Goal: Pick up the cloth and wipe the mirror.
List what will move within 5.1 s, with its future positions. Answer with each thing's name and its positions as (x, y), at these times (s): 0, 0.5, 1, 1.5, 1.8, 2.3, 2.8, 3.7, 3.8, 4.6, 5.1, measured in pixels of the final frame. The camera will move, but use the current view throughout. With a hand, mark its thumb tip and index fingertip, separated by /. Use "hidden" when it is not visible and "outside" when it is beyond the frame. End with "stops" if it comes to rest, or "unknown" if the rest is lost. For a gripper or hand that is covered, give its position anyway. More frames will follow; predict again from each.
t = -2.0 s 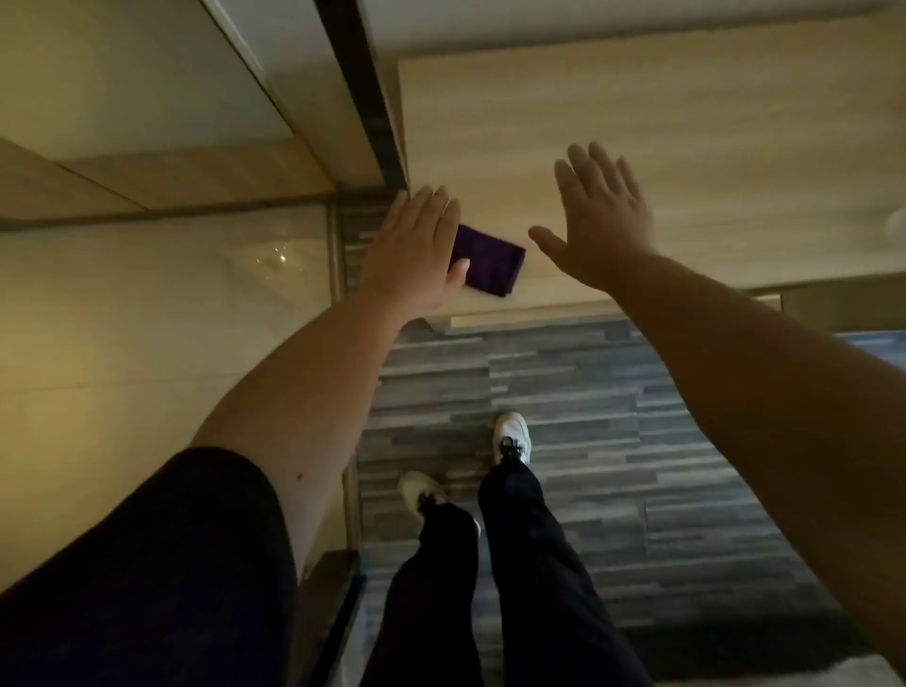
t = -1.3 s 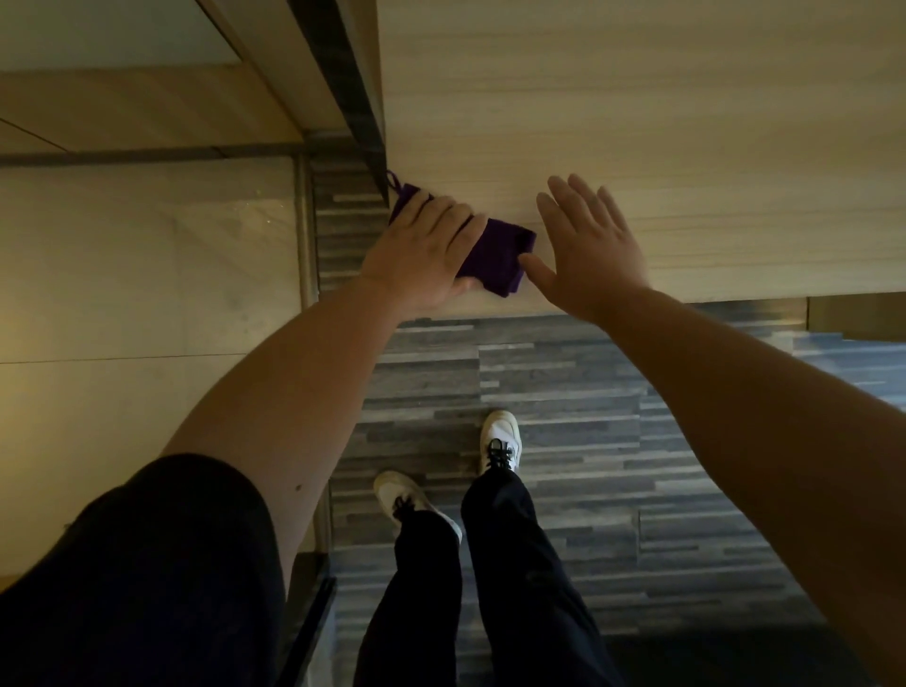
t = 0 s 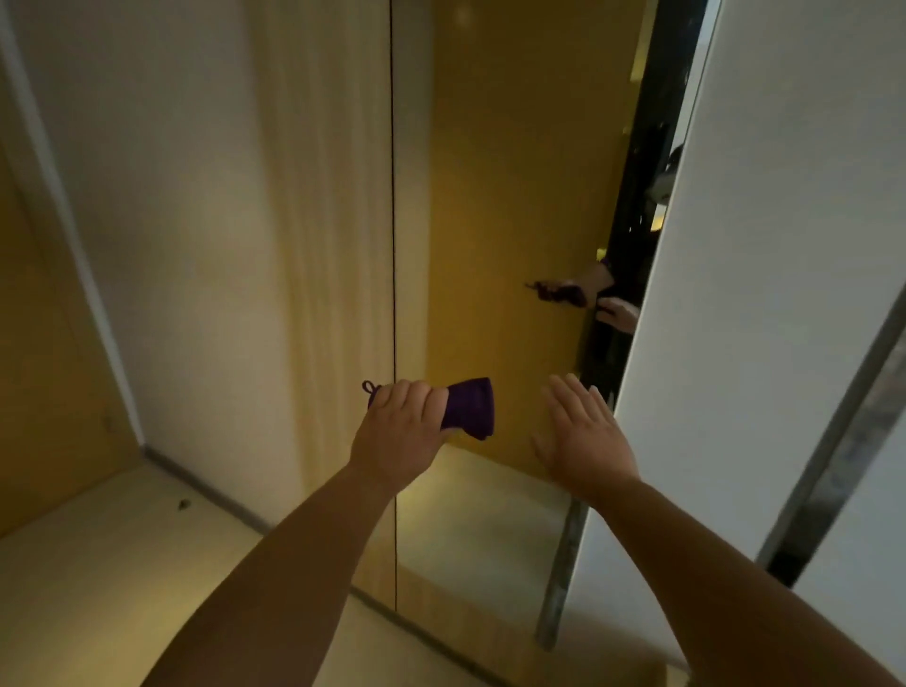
purple cloth: (436, 405) (458, 217) (436, 117) (431, 44) outside (431, 138) (439, 92) (477, 227) (473, 190) (540, 213) (572, 1)
left hand: (455, 422)/(431, 399) (472, 232)/(455, 213) (451, 130)/(435, 106) (450, 49)/(438, 24) outside (441, 154)/(442, 119) (454, 105)/(448, 71) (486, 235)/(495, 218) (486, 191)/(497, 178) (550, 234)/(563, 206) (594, 6)/outside
right hand: (527, 428)/(543, 379) (528, 233)/(544, 202) (509, 121)/(529, 80) (502, 95)/(529, 49) (507, 96)/(532, 49) (508, 95)/(532, 49) (546, 76)/(565, 35) (570, 86)/(577, 60) (589, 75)/(600, 44) (636, 82)/(641, 70) (657, 78)/(678, 43)

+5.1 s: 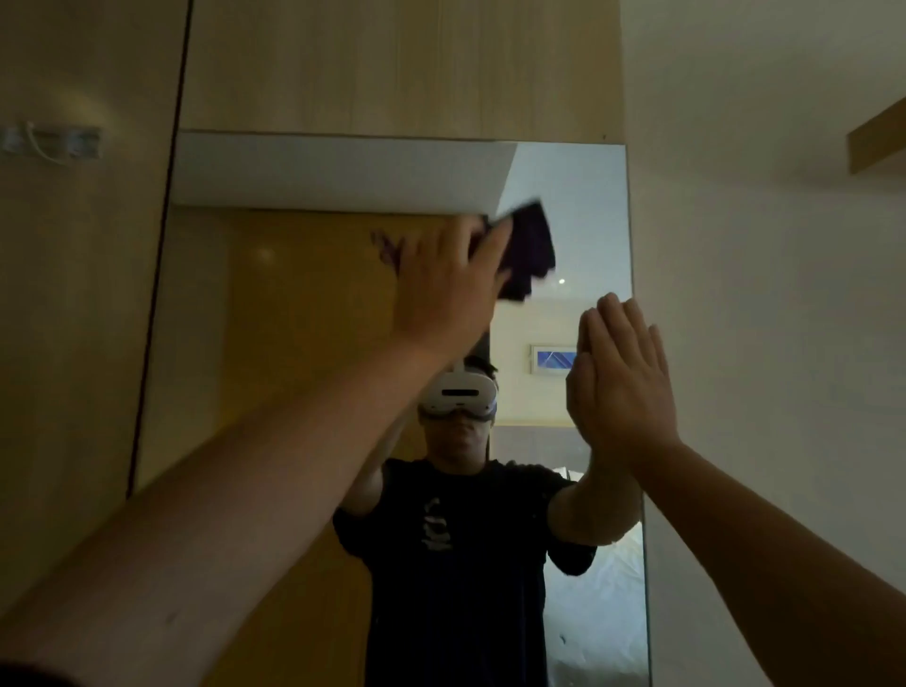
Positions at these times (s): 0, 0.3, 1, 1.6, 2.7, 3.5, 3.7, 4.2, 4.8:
purple cloth: (477, 258) (522, 203) (556, 423) (589, 380) (191, 506) outside outside (365, 563) outside
left hand: (499, 267)/(492, 219) (547, 219)/(537, 175) (574, 444)/(584, 395) (619, 405)/(618, 354) (217, 528)/(209, 479) outside outside (374, 576)/(387, 538) outside
right hand: (588, 352)/(592, 315) (593, 353)/(596, 311) (655, 367)/(661, 328) (656, 373)/(663, 329) (333, 573)/(353, 513) (351, 572)/(360, 516) (371, 576)/(382, 516) (478, 557)/(490, 495) (491, 551)/(492, 498)

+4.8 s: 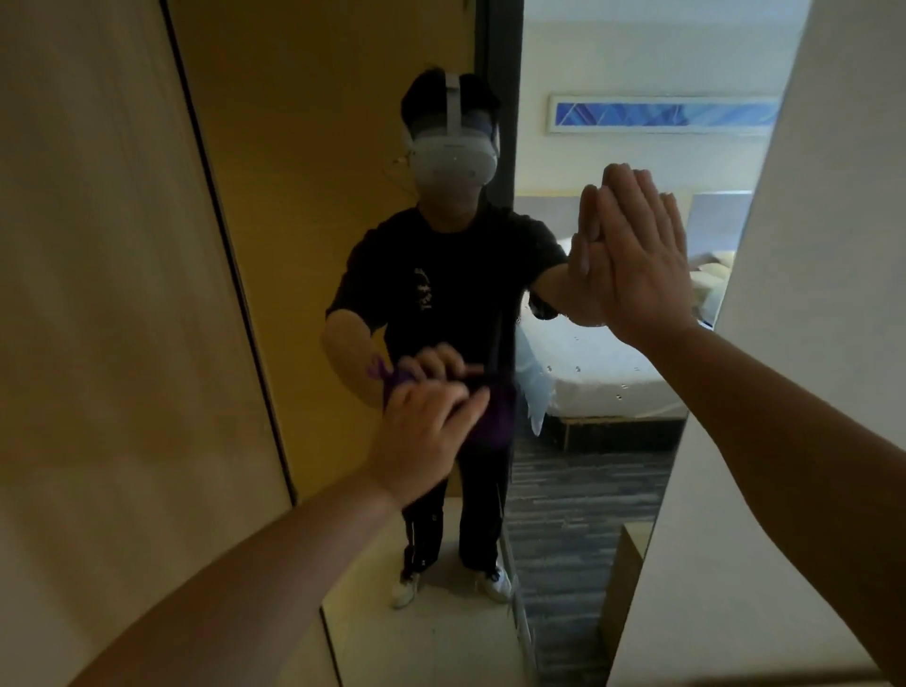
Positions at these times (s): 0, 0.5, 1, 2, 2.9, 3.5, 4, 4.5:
purple cloth: (450, 411) (556, 214) (519, 478) (608, 476) (476, 470) (279, 511) (361, 471) (367, 650)
left hand: (455, 406)/(482, 384) (567, 229)/(583, 185) (526, 474)/(547, 460) (610, 480)/(637, 459) (488, 467)/(500, 440) (294, 511)/(298, 479) (380, 472)/(380, 457) (374, 652)/(394, 638)
right hand: (591, 235)/(609, 171) (632, 249)/(675, 182) (656, 238)/(676, 181) (743, 292)/(773, 241) (619, 398)/(616, 336) (447, 478)/(444, 421) (440, 456)/(442, 421) (443, 457)/(446, 423)

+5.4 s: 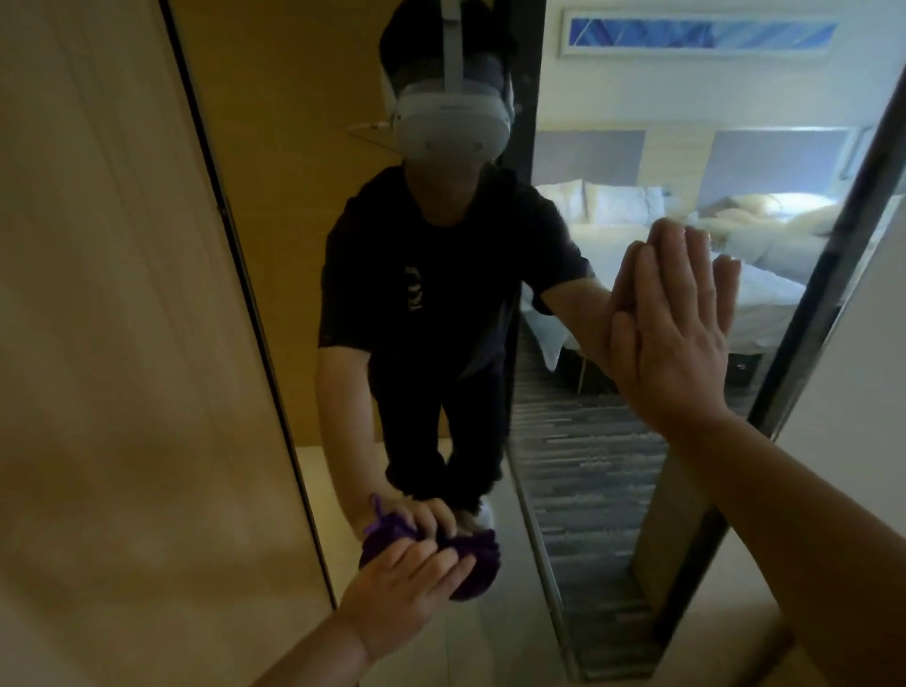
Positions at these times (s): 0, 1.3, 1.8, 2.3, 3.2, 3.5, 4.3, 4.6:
purple cloth: (432, 564) (575, 481) (685, 294) (614, 532) (659, 534) (648, 529) (424, 513) (404, 521)
left hand: (440, 564)/(468, 546) (589, 481)/(609, 458) (698, 292)/(725, 266) (630, 543)/(650, 518) (665, 556)/(699, 529) (663, 554)/(689, 516) (431, 513)/(458, 481) (427, 524)/(424, 491)
right hand: (625, 305)/(655, 239) (717, 324)/(738, 263) (758, 313)/(804, 254) (766, 314)/(797, 257) (850, 316)/(880, 264) (862, 331)/(877, 274) (596, 435)/(609, 362) (536, 483)/(542, 426)

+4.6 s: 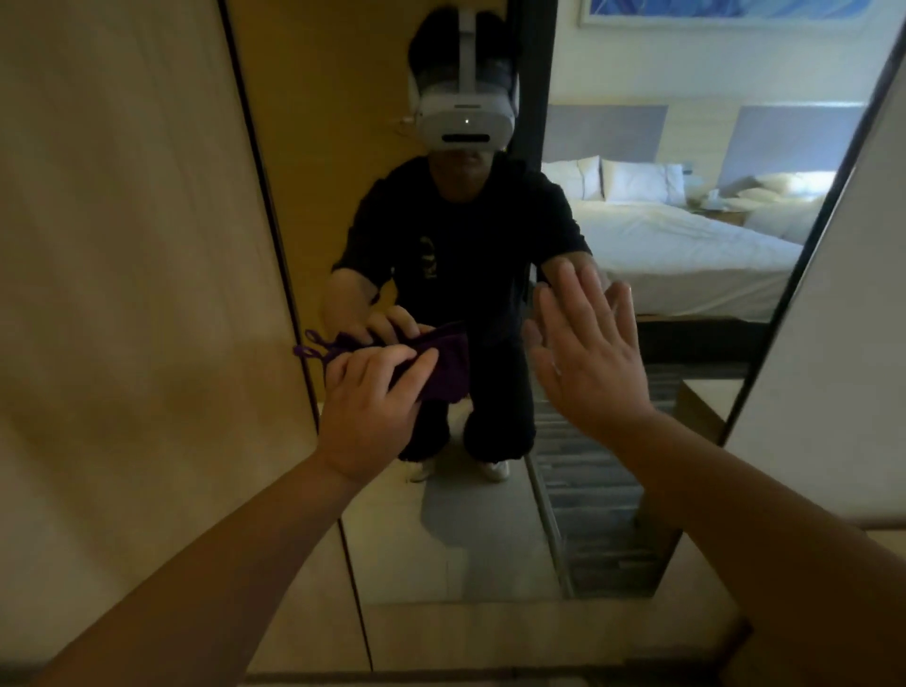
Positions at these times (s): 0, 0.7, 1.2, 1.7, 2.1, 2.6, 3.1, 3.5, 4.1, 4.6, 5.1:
purple cloth: (401, 368) (399, 343) (402, 583) (451, 311) (476, 485) (503, 455) (564, 501) (564, 533) (677, 407) (558, 589) (445, 558)
left hand: (424, 369)/(422, 344) (423, 343)/(425, 323) (410, 588)/(432, 579) (467, 324)/(480, 292) (484, 487)/(506, 475) (509, 446)/(532, 430) (576, 506)/(593, 493) (578, 541)/(595, 525) (690, 416)/(714, 394) (567, 607)/(588, 588) (454, 553)/(469, 534)
right hand: (537, 338)/(545, 280) (485, 380)/(500, 331) (489, 379)/(505, 331) (573, 390)/(587, 338) (580, 384)/(597, 340) (660, 403)/(682, 354) (677, 401)/(689, 364) (686, 407)/(690, 366) (766, 391)/(790, 352) (767, 394)/(791, 352) (527, 529)/(527, 482)

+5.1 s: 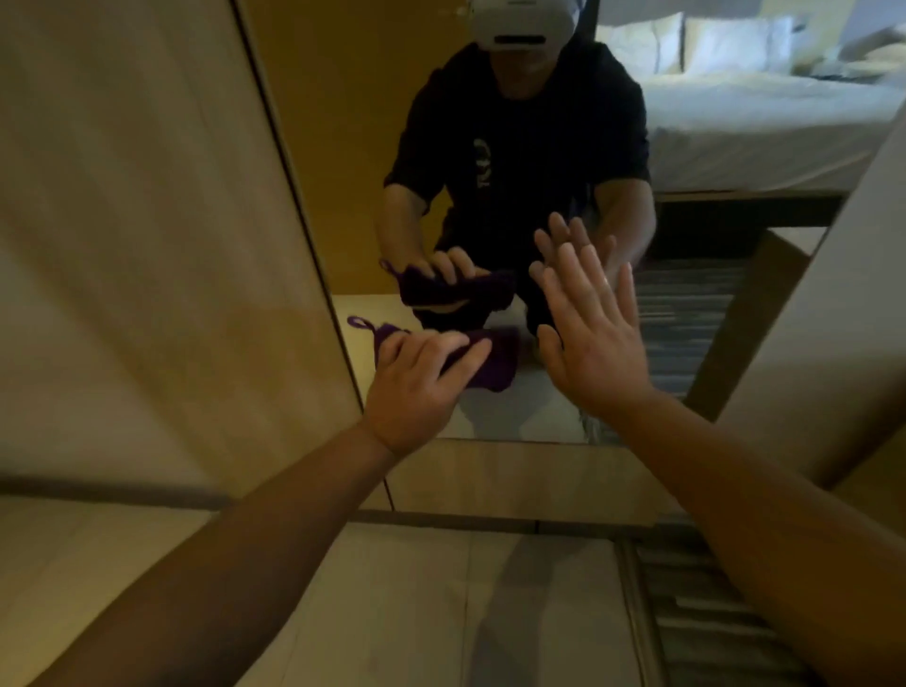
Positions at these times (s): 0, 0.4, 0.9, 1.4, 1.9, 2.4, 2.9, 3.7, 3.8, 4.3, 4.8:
purple cloth: (447, 358) (387, 271) (424, 378) (460, 443) (507, 402) (525, 401) (579, 418) (648, 336) (668, 339) (643, 449) (609, 441)
left hand: (458, 356)/(475, 332) (412, 275)/(415, 245) (434, 372)/(445, 360) (467, 443)/(488, 429) (518, 408)/(539, 396) (536, 405)/(557, 388) (586, 424)/(612, 414) (664, 340)/(683, 320) (687, 349)/(710, 332) (653, 466)/(673, 458) (619, 447)/(616, 439)
right hand: (546, 322)/(549, 267) (523, 315)/(530, 260) (518, 303)/(524, 254) (525, 305)/(527, 254) (641, 305)/(649, 264) (644, 309)/(645, 265) (694, 331)/(718, 285) (784, 330)/(811, 282) (802, 332)/(840, 290) (766, 331)/(804, 295) (773, 337)/(796, 303)

